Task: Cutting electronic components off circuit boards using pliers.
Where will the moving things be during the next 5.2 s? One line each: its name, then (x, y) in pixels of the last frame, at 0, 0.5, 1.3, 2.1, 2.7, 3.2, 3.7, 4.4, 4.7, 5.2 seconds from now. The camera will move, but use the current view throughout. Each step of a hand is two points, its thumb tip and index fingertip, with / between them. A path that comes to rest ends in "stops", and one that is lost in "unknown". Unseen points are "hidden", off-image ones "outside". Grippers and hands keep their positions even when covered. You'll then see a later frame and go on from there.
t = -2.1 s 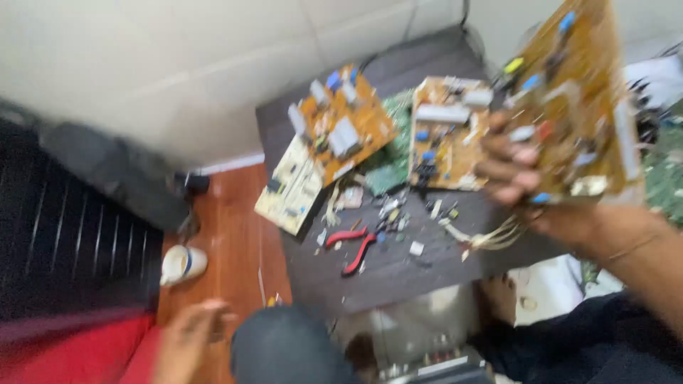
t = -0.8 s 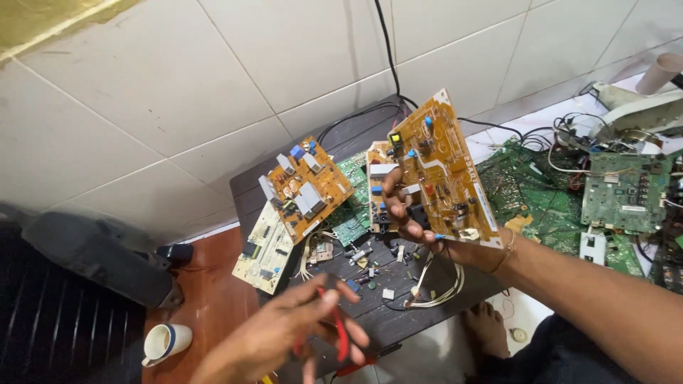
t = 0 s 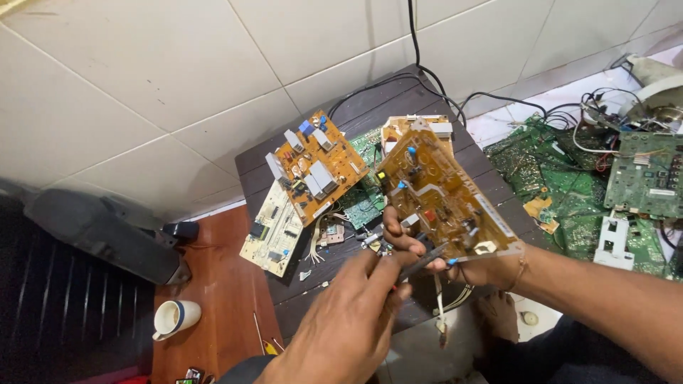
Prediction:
red-handled needle-nose pliers: (403, 276) (397, 253) (409, 248) (417, 256) (413, 257) (409, 262) (380, 273) (473, 318) (475, 307) (477, 322)
orange circuit board with white stripe: (444, 199) (429, 220) (432, 230) (429, 243) (425, 248) (424, 248) (452, 197) (501, 184) (519, 186) (545, 182)
left hand: (405, 292)/(415, 258) (363, 267)/(384, 215) (391, 254)/(387, 229) (396, 256)/(397, 244) (395, 257)/(392, 263) (387, 263)/(390, 268) (398, 275)/(397, 297) (483, 328)/(515, 322) (481, 316)/(513, 319) (486, 334)/(521, 344)
right hand: (414, 198)/(398, 229) (422, 229)/(392, 248) (423, 257)/(402, 268) (420, 274)/(408, 285) (408, 279)/(404, 292) (414, 284)/(412, 286) (424, 200)/(410, 223) (472, 159)/(428, 171) (476, 159)/(443, 169) (517, 143)/(467, 156)

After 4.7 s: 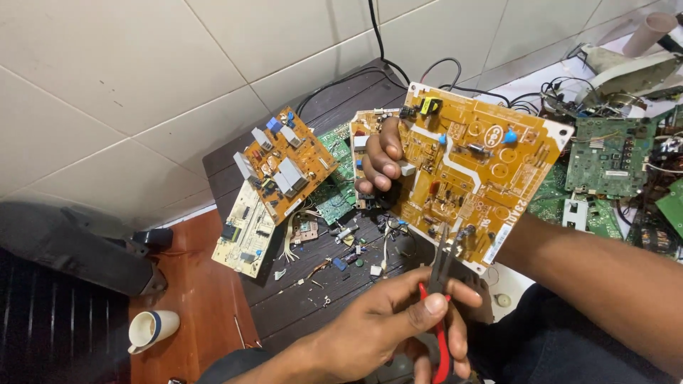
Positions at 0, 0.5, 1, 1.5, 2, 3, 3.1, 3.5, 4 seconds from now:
red-handled needle-nose pliers: (435, 292) (436, 307) (437, 298) (429, 294) (437, 301) (412, 298) (416, 304) (421, 309) (423, 311)
orange circuit board with white stripe: (474, 171) (496, 165) (477, 169) (468, 182) (473, 183) (435, 195) (446, 196) (450, 212) (443, 217)
left hand: (443, 301)/(476, 302) (447, 318)/(483, 325) (444, 309)/(475, 316) (437, 304)/(465, 318) (444, 295)/(491, 348) (467, 326)/(423, 338) (475, 333)/(421, 337) (474, 337)/(420, 346) (470, 348)/(419, 356)
right hand: (432, 145)/(401, 157) (468, 128)/(422, 143) (446, 148)/(406, 153) (444, 158)/(409, 164) (453, 150)/(419, 155) (431, 179)/(377, 179) (388, 115)/(392, 180) (381, 133)/(394, 198) (355, 136)/(385, 201)

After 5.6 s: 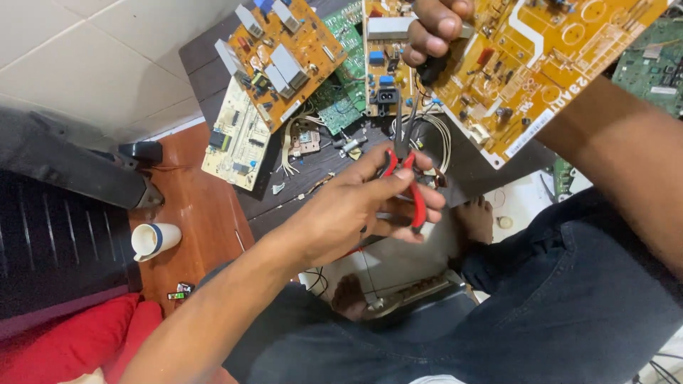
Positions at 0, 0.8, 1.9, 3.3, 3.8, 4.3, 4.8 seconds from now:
red-handled needle-nose pliers: (401, 162) (440, 196) (454, 224) (378, 143) (390, 134) (385, 132) (382, 140)
orange circuit board with white stripe: (534, 53) (548, 36) (496, 116) (346, 35) (360, 20) (363, 19) (336, 39)
left hand: (407, 172)/(429, 170) (442, 209)/(469, 209) (500, 272)/(450, 277) (406, 154)/(392, 196) (423, 145)/(423, 181) (415, 154)/(405, 182) (419, 157)/(408, 181)
right hand: outside/(461, 6) outside/(475, 10) outside/(426, 40) outside outside outside/(368, 36) outside/(386, 69)

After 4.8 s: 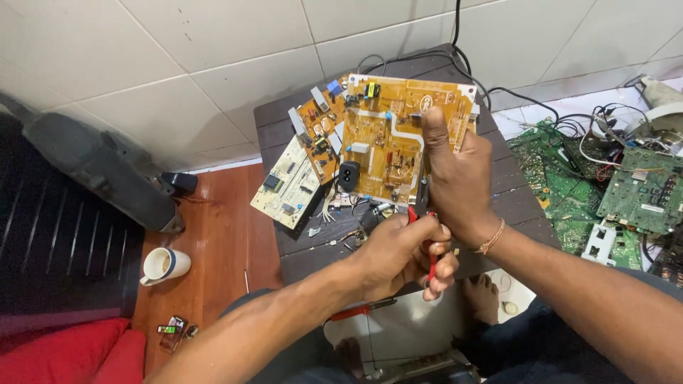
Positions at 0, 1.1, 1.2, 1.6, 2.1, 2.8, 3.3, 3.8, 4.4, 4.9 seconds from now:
red-handled needle-nose pliers: (422, 214) (408, 211) (409, 214) (406, 228) (398, 230) (414, 228) (428, 218) (416, 216) (414, 218) (406, 214)
orange circuit board with white stripe: (403, 139) (442, 110) (449, 106) (485, 93) (489, 104) (450, 103) (419, 116) (411, 122) (423, 118) (413, 116)
left hand: (451, 233)/(439, 251) (430, 235)/(416, 256) (430, 236)/(418, 258) (397, 241)/(384, 244) (374, 244)/(381, 229) (432, 237)/(442, 244) (443, 226)/(461, 256) (437, 214)/(425, 261) (441, 217)/(420, 257) (438, 222)/(402, 259)
right hand: (435, 99)/(436, 164) (474, 82)/(463, 81) (479, 78)/(470, 79) (521, 62)/(506, 74) (530, 62)/(513, 65) (495, 93)/(472, 78) (475, 112)/(449, 100) (446, 122)/(435, 119) (444, 128)/(468, 177) (429, 132)/(438, 140)

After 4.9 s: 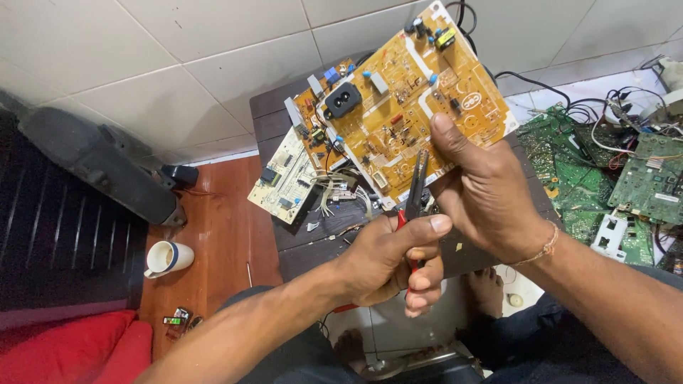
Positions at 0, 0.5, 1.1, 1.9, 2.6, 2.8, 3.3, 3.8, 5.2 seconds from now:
red-handled needle-nose pliers: (411, 211) (423, 236) (418, 215) (423, 216) (420, 219) (418, 216) (400, 211) (420, 226) (437, 230)
orange circuit board with white stripe: (418, 106) (406, 91) (450, 81) (455, 92) (431, 124) (429, 123) (404, 111) (442, 96) (457, 102)
left hand: (445, 221)/(406, 259) (457, 266)/(407, 289) (447, 219)/(439, 256) (454, 220)/(452, 269) (456, 223)/(424, 262) (451, 224)/(420, 259) (433, 215)/(412, 240) (452, 240)/(438, 284) (447, 223)/(445, 283)
right hand: (436, 124)/(446, 132) (428, 111)/(422, 104) (470, 101)/(463, 94) (468, 105)/(449, 105) (430, 120)/(444, 180) (433, 111)/(454, 170) (394, 114)/(398, 109) (458, 84)/(444, 99) (471, 93)/(493, 159)

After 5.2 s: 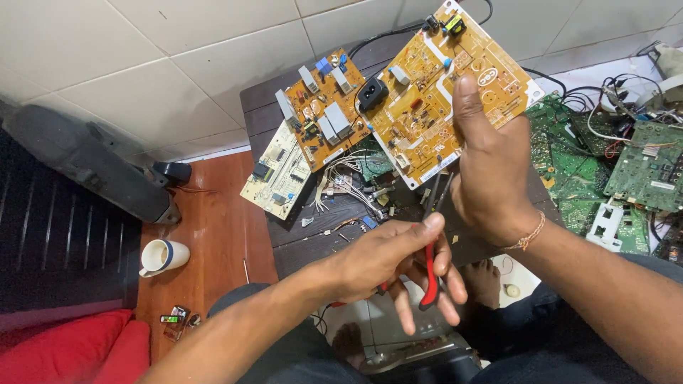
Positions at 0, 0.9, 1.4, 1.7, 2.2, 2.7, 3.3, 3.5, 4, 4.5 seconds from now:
red-handled needle-nose pliers: (429, 224) (424, 212) (415, 219) (409, 222) (418, 226) (409, 218) (396, 203) (399, 199) (406, 194) (387, 191)
orange circuit board with white stripe: (448, 92) (427, 112) (414, 113) (403, 92) (436, 102) (436, 116) (440, 114) (438, 123) (434, 123) (462, 83)
left hand: (439, 216)/(438, 277) (427, 199)/(442, 261) (419, 194)/(412, 260) (413, 180)/(405, 246) (442, 222)/(430, 277) (419, 229)/(393, 247) (385, 212)/(373, 218) (388, 209)/(376, 203) (384, 213)/(381, 189) (368, 223)/(381, 194)
right hand: (462, 81)/(485, 150) (441, 111)/(462, 187) (412, 120)/(437, 167) (402, 101)/(405, 97) (447, 83)/(466, 146) (450, 91)/(451, 121) (451, 97)/(472, 144) (454, 104)/(455, 112) (454, 119)/(439, 130) (482, 80)/(481, 132)

